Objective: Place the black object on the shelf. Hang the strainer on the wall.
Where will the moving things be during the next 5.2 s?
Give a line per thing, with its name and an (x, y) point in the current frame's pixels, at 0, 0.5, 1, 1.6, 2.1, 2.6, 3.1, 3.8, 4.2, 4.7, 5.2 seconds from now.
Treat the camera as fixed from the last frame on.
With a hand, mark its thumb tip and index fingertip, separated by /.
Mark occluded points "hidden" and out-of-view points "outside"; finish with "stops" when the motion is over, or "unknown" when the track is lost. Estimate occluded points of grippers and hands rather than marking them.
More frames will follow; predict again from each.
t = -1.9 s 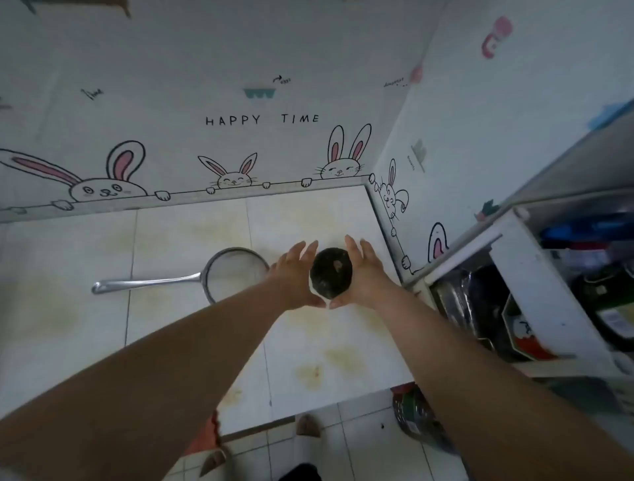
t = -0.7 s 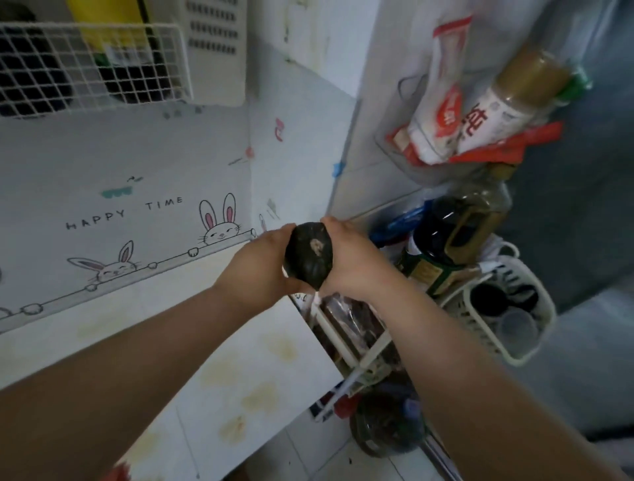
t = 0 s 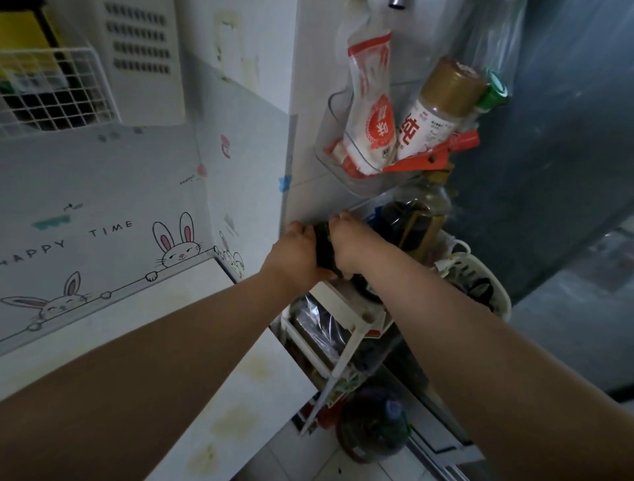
metal mesh strainer: (64, 406) (64, 406) (64, 406) (72, 414) (87, 401) (109, 378) (150, 259) (156, 106) (173, 127) (195, 131) (166, 129)
left hand: (338, 277)/(317, 232) (333, 268)/(315, 233) (193, 327)/(188, 302) (49, 435)/(37, 449) (52, 417)/(56, 397) (90, 367)/(94, 340) (126, 260)/(125, 213) (117, 58)/(97, 4) (131, 88)/(118, 38) (169, 165)/(141, 108) (81, 291)/(86, 272)
right hand: (342, 272)/(336, 223) (342, 268)/(335, 231) (203, 314)/(196, 298) (111, 406)/(97, 387) (94, 395)/(98, 338) (100, 390)/(137, 360) (143, 278)/(172, 255) (144, 86)/(151, 68) (169, 107)/(156, 72) (207, 129)/(211, 96) (111, 256)/(105, 227)

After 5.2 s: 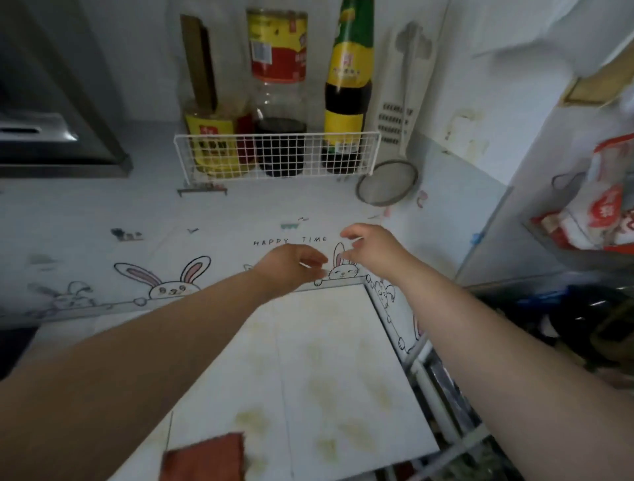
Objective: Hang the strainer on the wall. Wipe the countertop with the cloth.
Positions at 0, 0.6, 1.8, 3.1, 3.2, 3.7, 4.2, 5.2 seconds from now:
orange cloth: (203, 461) (203, 461) (275, 387) (365, 336) (361, 321) (346, 288) (353, 327) (306, 295)
left hand: (328, 272)/(328, 261) (190, 443)/(200, 415) (264, 386)/(259, 363) (355, 352)/(364, 341) (347, 336)/(356, 320) (333, 302)/(342, 282) (340, 335)/(350, 323) (291, 307)/(298, 292)
right hand: (341, 256)/(340, 237) (238, 422)/(232, 402) (292, 372)/(288, 353) (372, 347)/(367, 339) (367, 334)/(362, 324) (354, 297)/(346, 287) (363, 349)/(357, 349) (307, 299)/(309, 294)

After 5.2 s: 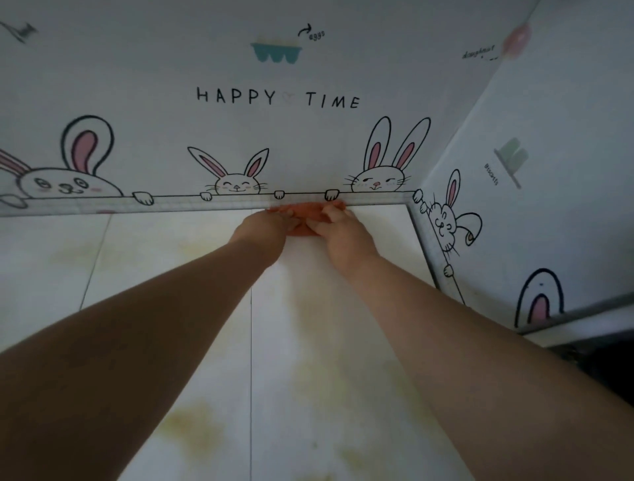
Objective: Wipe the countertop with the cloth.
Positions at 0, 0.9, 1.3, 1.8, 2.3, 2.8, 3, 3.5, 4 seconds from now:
orange cloth: (306, 216) (308, 298) (283, 213) (257, 312) (238, 296) (229, 220) (213, 273) (182, 308) (187, 226)
left hand: (281, 232)/(294, 208) (301, 310)/(310, 293) (269, 214)/(274, 212) (237, 328)/(254, 319) (224, 309)/(239, 300) (204, 229)/(225, 215) (193, 281)/(217, 271) (135, 326)/(180, 314) (158, 236)/(178, 220)
right hand: (308, 223)/(314, 213) (318, 301)/(331, 304) (295, 215)/(290, 207) (289, 327)/(266, 316) (248, 313)/(271, 304) (237, 219)/(245, 215) (236, 282)/(221, 267) (207, 310)/(190, 304) (196, 226)/(201, 221)

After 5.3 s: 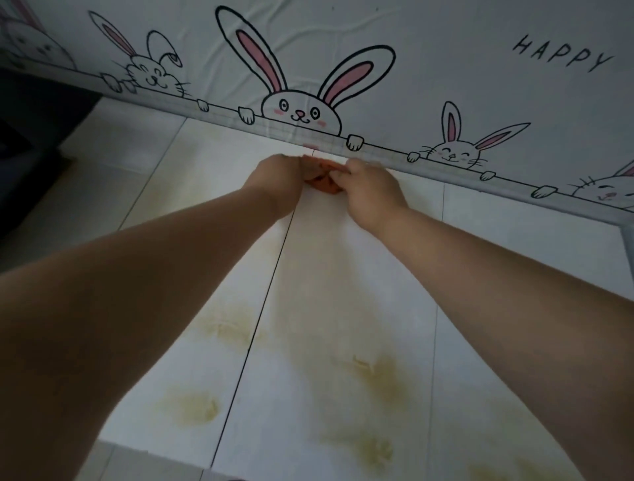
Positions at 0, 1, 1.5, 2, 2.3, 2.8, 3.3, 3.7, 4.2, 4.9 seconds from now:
orange cloth: (323, 175) (305, 179) (262, 143) (225, 258) (210, 305) (239, 140) (200, 170) (172, 295) (197, 143) (151, 166)
left hand: (303, 175)/(319, 165) (271, 186)/(308, 163) (230, 142)/(262, 130) (181, 273)/(223, 261) (150, 331)/(206, 314) (214, 138)/(237, 130) (163, 172)/(190, 156) (119, 340)/(166, 305) (180, 161)/(195, 129) (149, 189)/(154, 157)
right hand: (336, 177)/(338, 176) (310, 175)/(328, 185) (286, 137)/(276, 133) (253, 273)/(238, 256) (245, 322)/(221, 311) (245, 134)/(251, 138) (207, 171)/(219, 171) (209, 311)/(186, 297) (199, 136)/(211, 139) (159, 163)/(166, 159)

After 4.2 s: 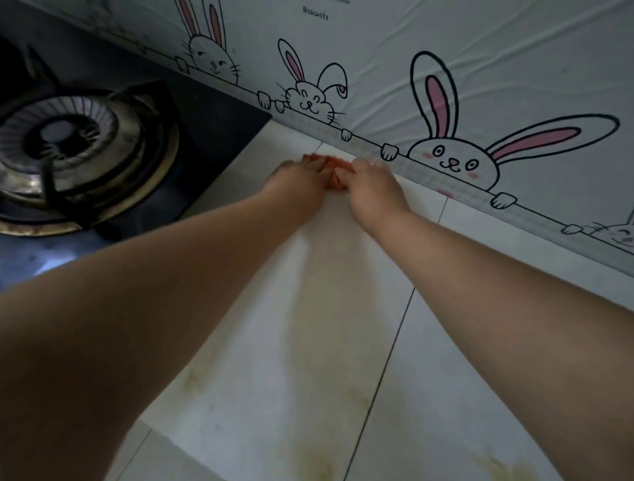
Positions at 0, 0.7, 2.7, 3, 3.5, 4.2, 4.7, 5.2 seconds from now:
orange cloth: (334, 172) (290, 187) (180, 302) (149, 376) (156, 291) (170, 354) (195, 374) (226, 351)
left hand: (315, 186)/(334, 156) (286, 210)/(293, 178) (164, 348)/(167, 305) (140, 435)/(139, 379) (128, 322)/(138, 292) (141, 420)/(155, 363) (180, 449)/(184, 383) (207, 415)/(221, 360)
right hand: (340, 166)/(344, 168) (300, 187)/(302, 182) (208, 305)/(184, 294) (186, 390)/(161, 378) (177, 276)/(139, 269) (179, 346)/(162, 349) (208, 380)/(192, 365) (233, 360)/(229, 343)

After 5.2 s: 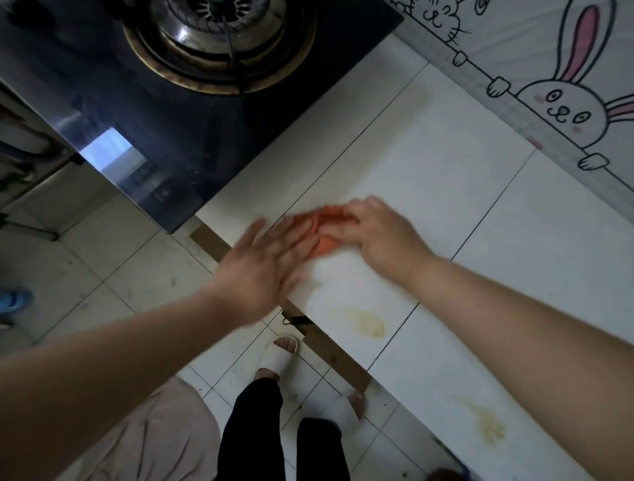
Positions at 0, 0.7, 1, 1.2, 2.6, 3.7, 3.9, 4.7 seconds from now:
orange cloth: (321, 230) (346, 322) (359, 313) (392, 216) (433, 258) (499, 301) (484, 390) (549, 312)
left hand: (304, 271)/(311, 238) (319, 368)/(334, 325) (324, 350)/(343, 315) (374, 242)/(387, 210) (411, 293)/(428, 253) (479, 343)/(492, 293) (458, 444)/(473, 387) (526, 343)/(542, 302)
right hand: (329, 237)/(321, 226) (385, 348)/(350, 328) (394, 323)/(359, 314) (424, 223)/(400, 210) (450, 270)/(431, 258) (502, 303)/(519, 323) (492, 412)/(500, 415) (552, 319)/(557, 334)

